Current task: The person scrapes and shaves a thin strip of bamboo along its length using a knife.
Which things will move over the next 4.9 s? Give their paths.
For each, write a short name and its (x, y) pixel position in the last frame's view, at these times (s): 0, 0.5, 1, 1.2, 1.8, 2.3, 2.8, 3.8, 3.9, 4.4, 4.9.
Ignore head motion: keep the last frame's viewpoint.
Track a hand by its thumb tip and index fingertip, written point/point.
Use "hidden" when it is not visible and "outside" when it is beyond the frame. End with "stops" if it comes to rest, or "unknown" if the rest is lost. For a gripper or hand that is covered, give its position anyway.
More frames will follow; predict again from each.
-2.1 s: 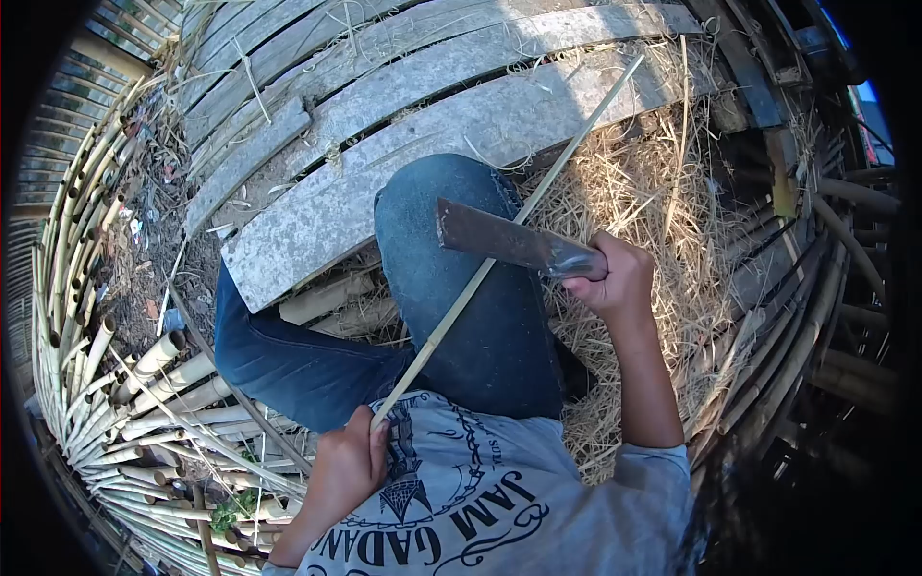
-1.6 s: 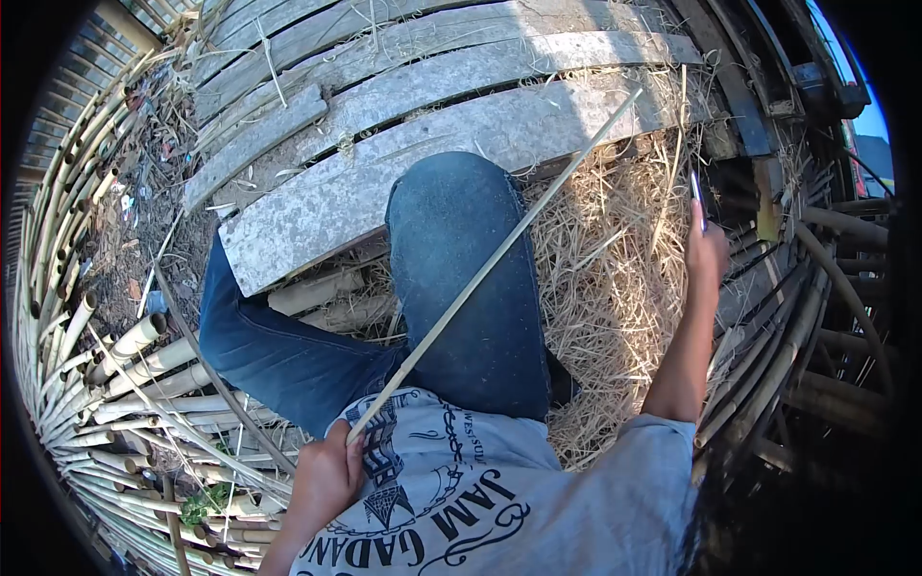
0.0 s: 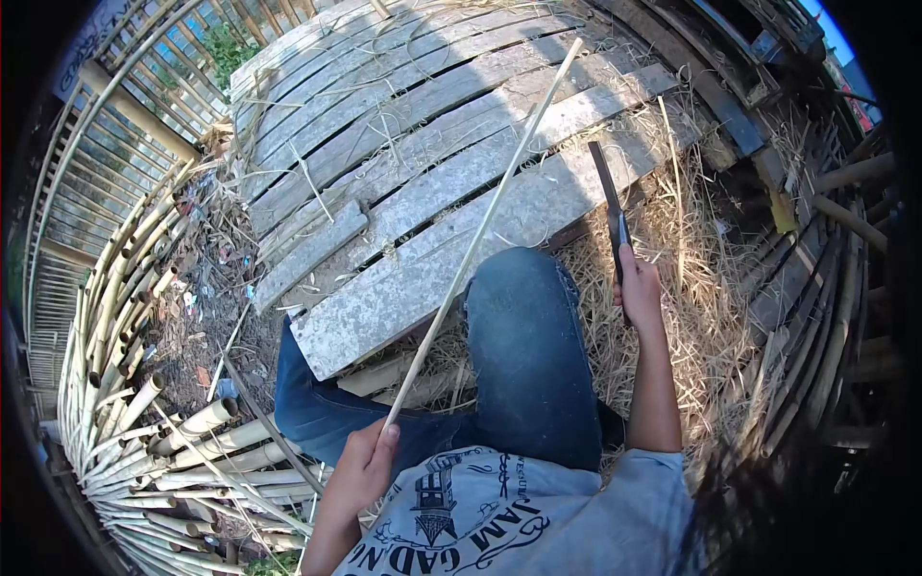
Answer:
thin bamboo strip: (468, 259) (522, 213) (540, 219) (568, 242) (553, 251) (566, 245) (569, 246) (541, 272) (543, 273) (560, 293) (517, 256)
broad knife with metal handle: (614, 213) (633, 150) (635, 166) (632, 168) (626, 180) (623, 181) (550, 288) (565, 242) (587, 212) (661, 134) (650, 199)
left hand: (394, 427)/(392, 449) (447, 363)/(438, 405) (461, 361)/(449, 405) (475, 365)/(457, 405) (471, 378)/(451, 420) (496, 361)/(500, 404) (509, 342)/(498, 381) (511, 363)/(506, 391) (509, 368)/(505, 397) (496, 424)/(486, 451) (453, 403)/(443, 435)
right hand: (623, 245)/(620, 282) (628, 215)/(626, 223) (615, 217)/(610, 224) (604, 225)/(606, 225) (583, 236)/(594, 223) (574, 246)/(588, 230) (589, 315)/(604, 302) (617, 262)/(623, 253) (629, 241)/(633, 234) (667, 172)/(676, 170) (641, 229)/(647, 247)

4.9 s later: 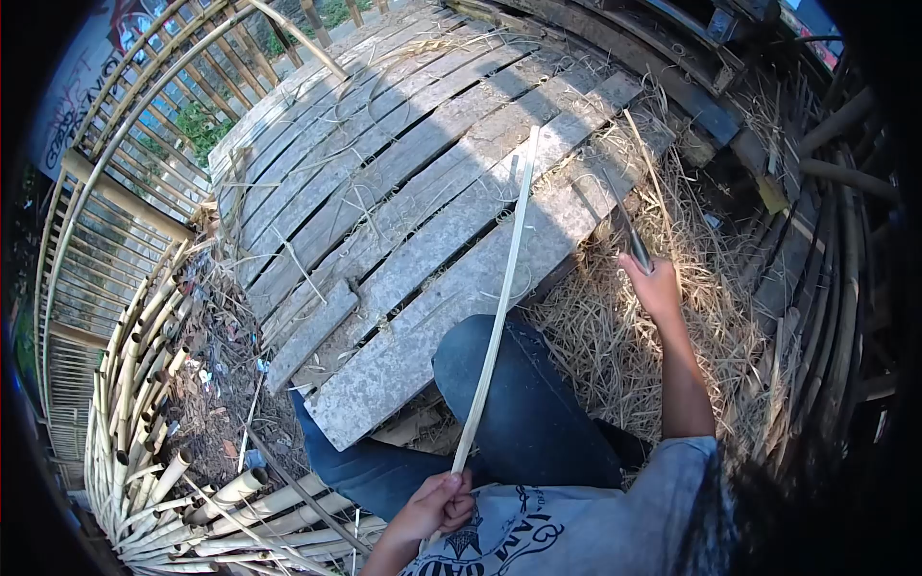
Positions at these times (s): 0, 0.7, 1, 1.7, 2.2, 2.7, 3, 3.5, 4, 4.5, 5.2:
thin bamboo strip: (498, 324) (513, 347) (513, 357) (519, 336) (518, 347) (528, 367) (528, 355) (517, 365) (521, 360) (519, 374) (524, 432)
broad knife with metal handle: (630, 228) (534, 324) (564, 248) (620, 242) (527, 382) (652, 215) (575, 308) (578, 263) (581, 313) (595, 281) (584, 320)
left hand: (456, 471)/(453, 497) (475, 469)/(475, 498) (473, 478)/(472, 507) (475, 479)/(476, 502) (485, 478)/(477, 487) (475, 498)/(466, 504) (485, 481)/(475, 487) (470, 488)/(462, 494) (463, 485)/(454, 486) (440, 489)/(428, 495) (437, 546)/(428, 548)
right hand: (625, 261)/(634, 276) (556, 352)/(597, 325) (575, 273)/(609, 270) (627, 258)/(620, 294) (556, 405)/(599, 368) (658, 226)/(683, 246) (592, 344)/(618, 336) (592, 294)/(624, 301) (602, 352)/(617, 359) (613, 312)/(603, 322) (596, 353)/(591, 356)

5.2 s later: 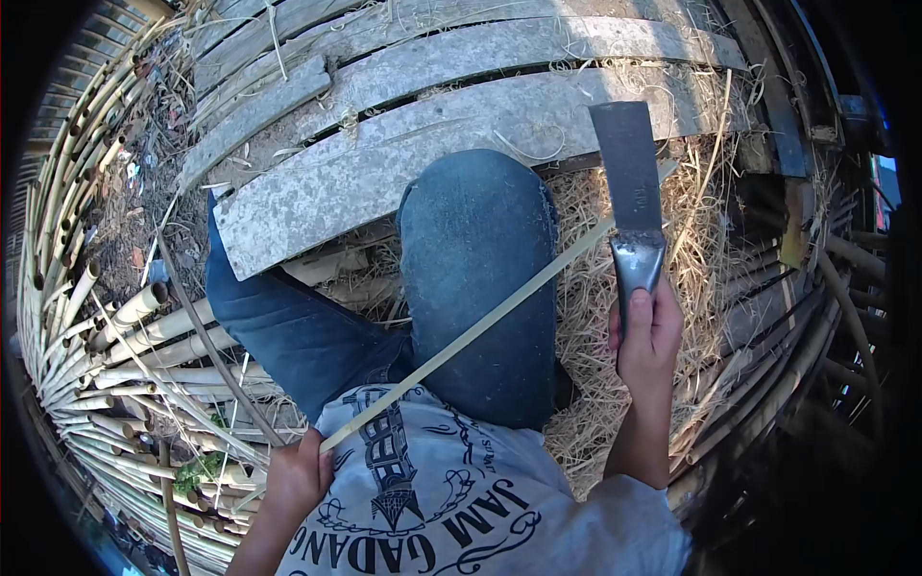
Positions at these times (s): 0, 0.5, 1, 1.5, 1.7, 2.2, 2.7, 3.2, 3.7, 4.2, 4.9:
thin bamboo strip: (475, 330) (457, 358) (455, 353) (464, 353) (465, 353) (455, 347) (441, 356) (424, 362) (414, 372) (404, 384) (399, 386)
broad knife with metal handle: (637, 235) (627, 270) (617, 289) (655, 256) (653, 259) (586, 294) (578, 300) (529, 333) (530, 337) (485, 369) (489, 376)
left hand: (329, 449)/(318, 448) (336, 457)/(325, 455) (339, 456)/(330, 457) (344, 460)/(333, 460) (344, 454)/(333, 455) (346, 451)/(333, 448) (359, 441)/(342, 438) (359, 435)/(345, 435) (362, 437)/(348, 441) (362, 436)/(350, 438) (368, 423)/(355, 430)
right hand: (636, 285)/(620, 283) (610, 312)/(595, 318) (607, 330)/(577, 343) (643, 299)/(623, 311) (651, 302)/(623, 318) (592, 339)/(574, 338) (578, 347)/(563, 344) (529, 382)/(527, 367) (532, 385)/(530, 381) (496, 415)/(499, 410) (502, 417)/(494, 413)

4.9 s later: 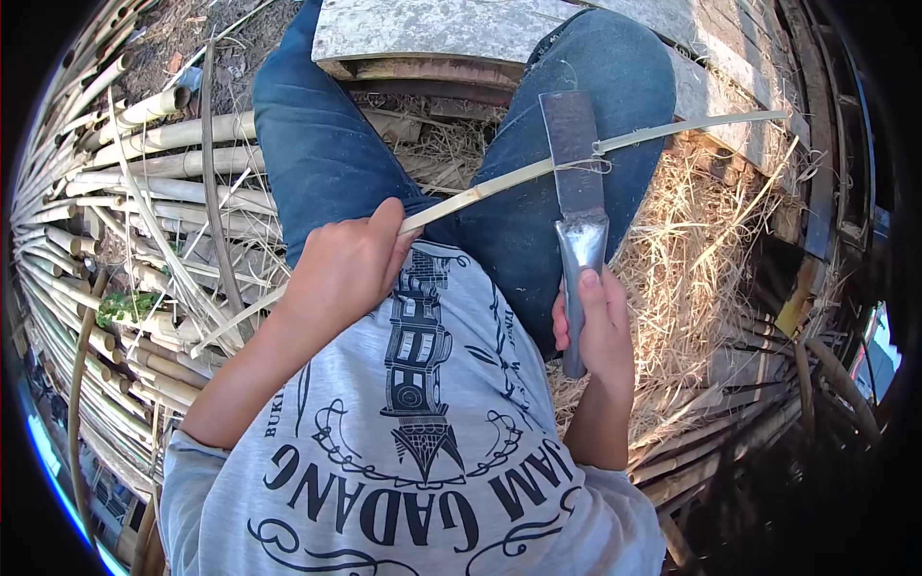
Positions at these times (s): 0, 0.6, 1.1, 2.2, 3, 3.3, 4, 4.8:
thin bamboo strip: (475, 193) (481, 189) (477, 181) (462, 173) (469, 166) (479, 166) (487, 162) (498, 159)
broad knife with metal handle: (582, 220) (593, 218) (591, 217) (597, 212) (605, 213) stops
left hand: (408, 230)/(385, 233) (416, 223)/(391, 226) (418, 211)/(390, 213) (442, 188)/(408, 188) (465, 180)/(430, 175) (475, 181)/(440, 175) (482, 179)/(449, 170) (486, 176)/(449, 170)
right hand: (585, 268)/(557, 278) (603, 261)/(567, 285) (599, 260)/(567, 287) (603, 254)/(566, 285) (612, 252)/(570, 286) (614, 252)/(569, 290) (615, 248)/(571, 287) (628, 245)/(574, 291)

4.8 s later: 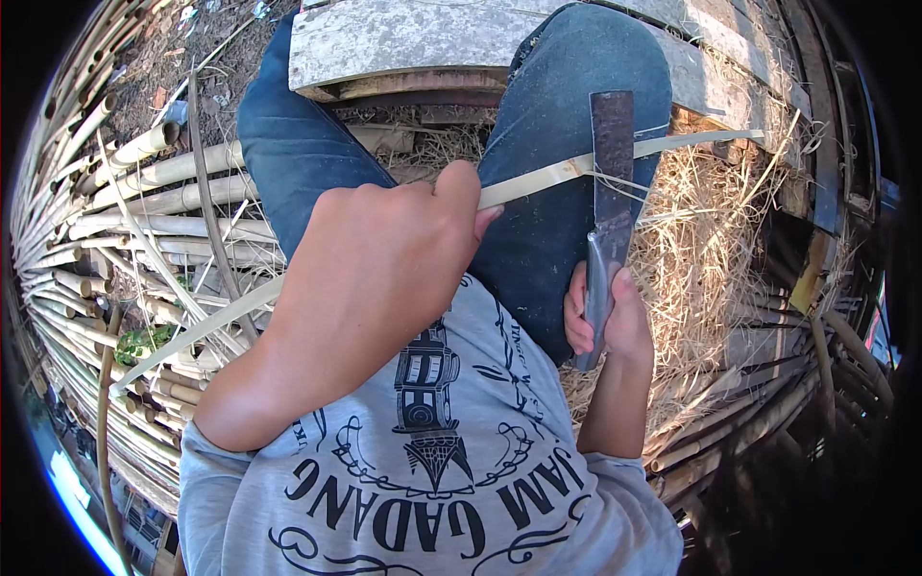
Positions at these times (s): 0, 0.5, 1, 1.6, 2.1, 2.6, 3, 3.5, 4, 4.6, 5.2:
thin bamboo strip: (484, 197) (481, 195) (480, 196) (480, 191) (480, 192) (480, 190) (484, 194) (484, 191) (483, 187) (431, 199) (413, 206)
left hand: (474, 216)/(434, 216) (473, 216)/(433, 215) (473, 214)/(434, 214) (473, 213)/(434, 208) (473, 213)/(432, 212) (473, 212)/(433, 211) (475, 215)/(435, 213) (475, 212)/(439, 212) (477, 209)/(440, 201) (293, 290)/(264, 230) (224, 278)/(207, 285)
right hand: (631, 262)/(579, 308) (621, 262)/(575, 310) (600, 265)/(561, 309) (622, 255)/(569, 309) (627, 259)/(571, 309) (617, 254)/(565, 307) (596, 258)/(554, 303) (592, 258)/(548, 305) (617, 251)/(563, 306) (612, 259)/(561, 306) (548, 281)/(551, 281)

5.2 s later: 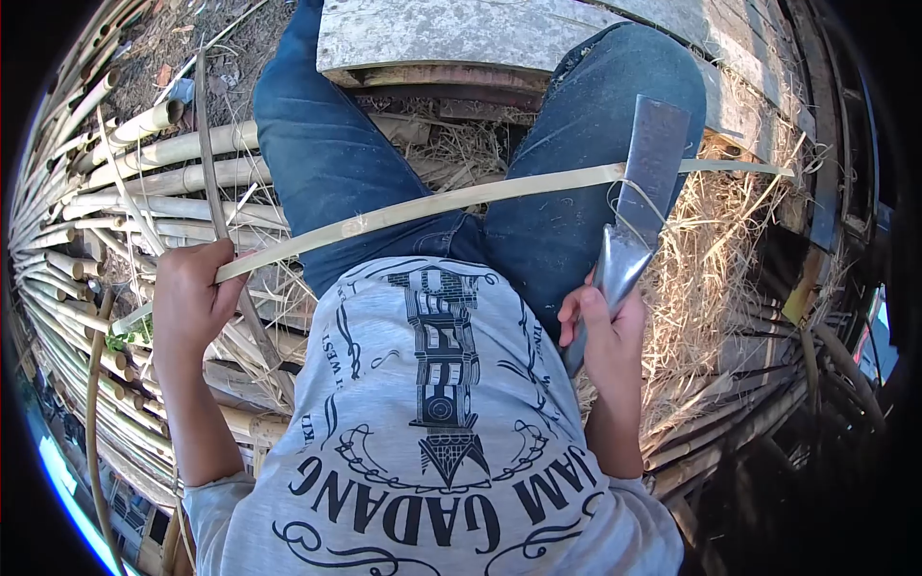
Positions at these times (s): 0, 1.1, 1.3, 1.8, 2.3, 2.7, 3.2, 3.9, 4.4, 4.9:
thin bamboo strip: (449, 200) (455, 202) (454, 201) (461, 201) (460, 200) (464, 194) (471, 208) (476, 197) (478, 195) (479, 190)
broad knife with metal handle: (631, 233) (631, 229) (628, 230) (635, 227) (634, 225) (634, 224) (641, 235) (658, 227) (649, 224) (636, 232)
left hand: (244, 265)/(223, 272) (237, 261)/(213, 283) (235, 257)/(215, 279) (241, 255)/(218, 280) (246, 250)/(225, 273) (251, 247)/(234, 263) (249, 255)/(225, 282) (251, 253)/(242, 265) (263, 235)/(249, 253) (266, 229)/(252, 247)
right hand: (584, 283)/(585, 283) (564, 283)/(576, 297) (561, 290)/(576, 298) (563, 287)/(581, 298) (563, 288)/(580, 292) (565, 296)/(587, 298) (571, 274)/(585, 287) (590, 283)/(605, 291) (584, 290)/(599, 295) (588, 296)/(603, 296)

